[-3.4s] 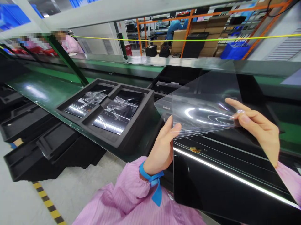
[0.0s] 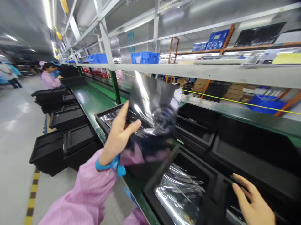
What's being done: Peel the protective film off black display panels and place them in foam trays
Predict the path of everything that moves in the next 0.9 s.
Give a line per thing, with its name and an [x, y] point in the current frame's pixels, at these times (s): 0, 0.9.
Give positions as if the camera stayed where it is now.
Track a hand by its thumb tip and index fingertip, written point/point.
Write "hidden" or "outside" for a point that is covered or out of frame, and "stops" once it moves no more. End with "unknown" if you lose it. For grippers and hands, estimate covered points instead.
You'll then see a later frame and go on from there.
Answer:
black display panel with film: [150, 122] [142, 132]
left hand: [142, 122]/[135, 99] [166, 163]/[174, 147]
right hand: [228, 183]/[228, 175] [204, 178]/[206, 170]

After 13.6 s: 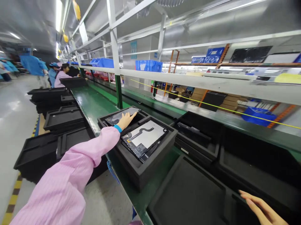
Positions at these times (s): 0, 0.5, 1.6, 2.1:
black foam tray: [261, 164] [261, 164] [270, 145] [152, 129]
left hand: [136, 121]/[136, 115] [160, 168]/[172, 157] outside/[189, 218] outside/[187, 218]

